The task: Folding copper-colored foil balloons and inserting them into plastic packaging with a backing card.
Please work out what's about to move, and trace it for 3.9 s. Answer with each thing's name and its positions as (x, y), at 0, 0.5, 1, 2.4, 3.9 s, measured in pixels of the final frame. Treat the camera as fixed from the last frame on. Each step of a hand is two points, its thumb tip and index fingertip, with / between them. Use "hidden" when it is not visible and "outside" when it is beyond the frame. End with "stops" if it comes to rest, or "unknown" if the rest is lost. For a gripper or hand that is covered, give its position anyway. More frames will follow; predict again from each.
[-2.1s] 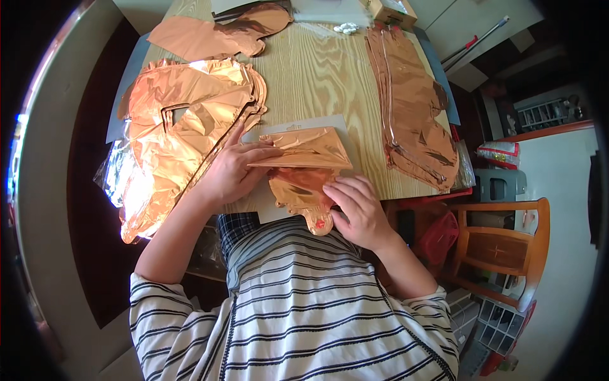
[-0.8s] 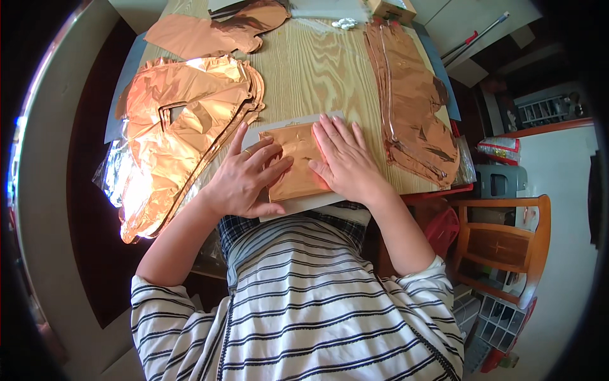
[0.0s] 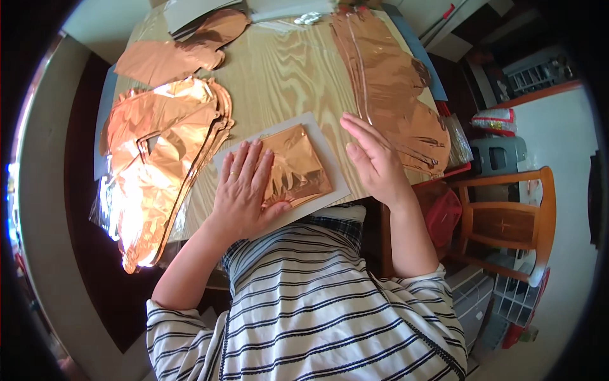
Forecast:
folded copper foil balloon: (278, 175) (280, 175) (269, 173) (290, 179) (306, 177)
white backing card: (277, 176) (278, 173) (269, 176) (287, 183) (306, 179)
right hand: (347, 145)/(344, 121) (277, 173)/(276, 133) unknown

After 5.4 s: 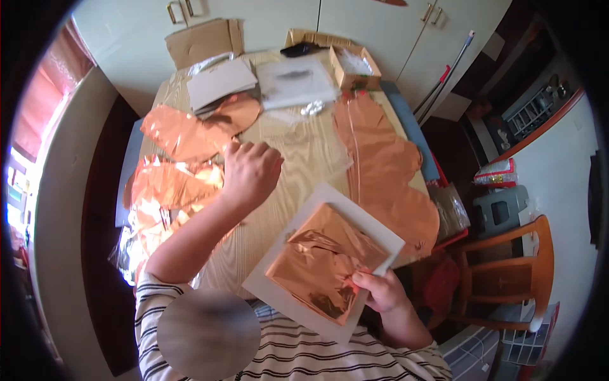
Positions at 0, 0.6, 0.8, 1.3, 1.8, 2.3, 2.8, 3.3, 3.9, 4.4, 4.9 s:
folded copper foil balloon: (326, 263) (311, 285) (306, 287) (320, 282) (319, 280) (307, 283) (298, 279) (292, 291) (292, 289) (286, 297) (299, 318)
white backing card: (324, 263) (309, 288) (306, 290) (321, 284) (321, 282) (309, 284) (301, 281) (295, 292) (294, 292) (288, 300) (298, 320)
clear plastic bag with warning text: (303, 162) (290, 221) (288, 222) (292, 234) (289, 239) (280, 248) (279, 251) (283, 280) (287, 283) (286, 295) (298, 317)
left hand: (277, 161)/(274, 160) (269, 249)/(267, 242) (272, 245)/(268, 242) (278, 263)/(271, 259) (285, 266)/(277, 264) (276, 292)/(272, 286) (230, 256)/(240, 241) (266, 310)/(274, 293) (269, 307)/(272, 289) (268, 318)/(270, 304) (277, 331)/(278, 314)
right hand: (358, 282)/(353, 272) (335, 301)/(331, 288) (331, 299)/(329, 293) (333, 303)/(335, 291) (329, 300)/(327, 300) (316, 307)/(317, 288) (314, 306)/(311, 299) (312, 309)/(306, 305) (311, 308)/(308, 302) (315, 318)/(310, 310) (331, 321)/(334, 292)

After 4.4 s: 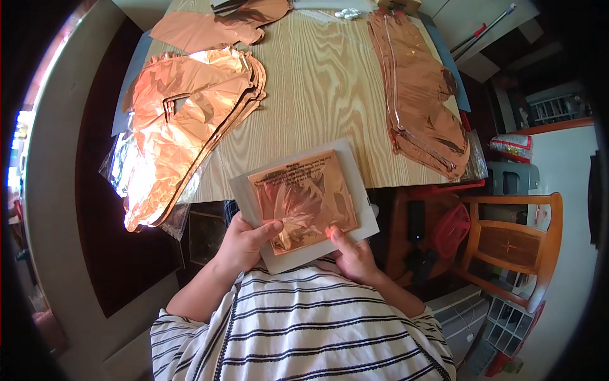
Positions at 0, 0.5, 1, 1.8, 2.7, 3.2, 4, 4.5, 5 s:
folded copper foil balloon: (303, 201) (316, 227) (326, 232) (318, 202) (314, 164) (310, 150) (311, 141) (307, 141) (312, 140)
white backing card: (304, 205) (315, 229) (325, 223) (318, 196) (314, 159) (310, 146) (311, 137) (307, 139) (312, 137)
clear plastic bag with warning text: (303, 198) (316, 225) (325, 223) (318, 196) (314, 159) (309, 146) (311, 137) (307, 139) (312, 137)
thin clear plastic straw: hidden hidden hidden hidden hidden hidden (363, 51) (371, 110) (357, 158)
left hand: (280, 224)/(283, 207) (290, 240)/(292, 220) (286, 269)/(254, 193) (284, 253)/(266, 188) (285, 222)/(275, 172) (290, 198)/(305, 164) (307, 192)/(320, 164) (302, 184)/(308, 169) (305, 178)/(308, 170)
right hand: (333, 231)/(326, 222) (354, 234)/(359, 200) (362, 255)/(386, 212) (351, 251)/(370, 192) (350, 209)/(359, 173) (353, 191)/(350, 172) (366, 65)/(371, 65) (375, 117)/(378, 113) (362, 178)/(367, 172)

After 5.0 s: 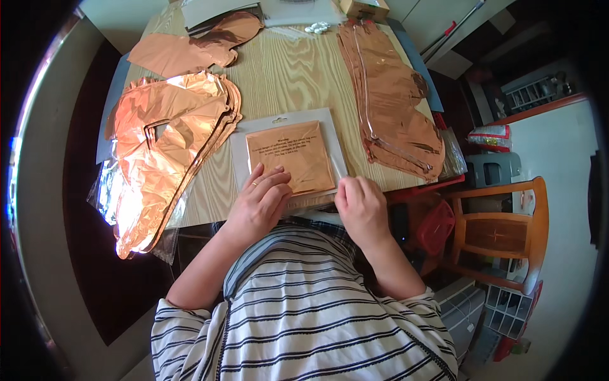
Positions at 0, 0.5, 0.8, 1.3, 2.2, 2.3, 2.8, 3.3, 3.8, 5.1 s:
thin clear plastic straw: (334, 171) (340, 157) (342, 169) (344, 171) (342, 171) (343, 171) (343, 169) hidden hidden hidden
left hand: (285, 195)/(288, 189) (291, 200)/(291, 190) (304, 205)/(313, 193) (296, 212)/(320, 198) (302, 221)/(317, 198) (303, 220)/(319, 198) (306, 221)/(319, 196) (307, 224)/(317, 202) (306, 221)/(314, 198) (192, 248)/(200, 252)
right hand: (340, 190)/(344, 185) (339, 186)/(339, 170) (345, 201)/(348, 190) (346, 215)/(353, 213) (347, 212)/(354, 203) (346, 208)/(350, 201) (349, 205)/(354, 198) (351, 214)/(355, 216) (341, 216)/(346, 213) (344, 215)/(342, 198)

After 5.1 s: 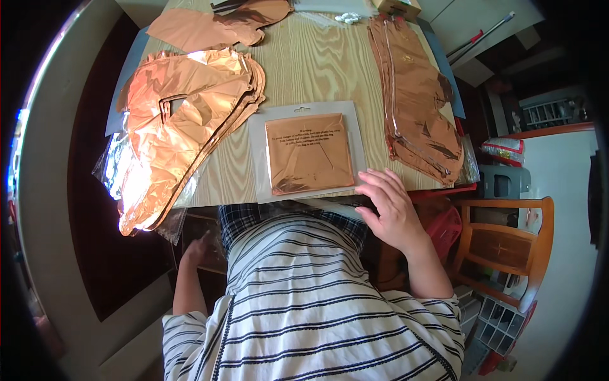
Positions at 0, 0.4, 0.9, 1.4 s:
folded copper foil balloon: (309, 154) (310, 158) (316, 168) (312, 158)
white backing card: (308, 151) (310, 155) (316, 164) (311, 154)
clear plastic bag with warning text: (308, 151) (310, 155) (316, 164) (311, 154)
left hand: (197, 226)/(205, 231) (245, 255)/(230, 237) (273, 207)/(263, 210) (270, 196)/(263, 184)
right hand: (360, 209)/(361, 192) (354, 199)/(350, 183) (352, 201)/(361, 200) (354, 187)/(377, 175)

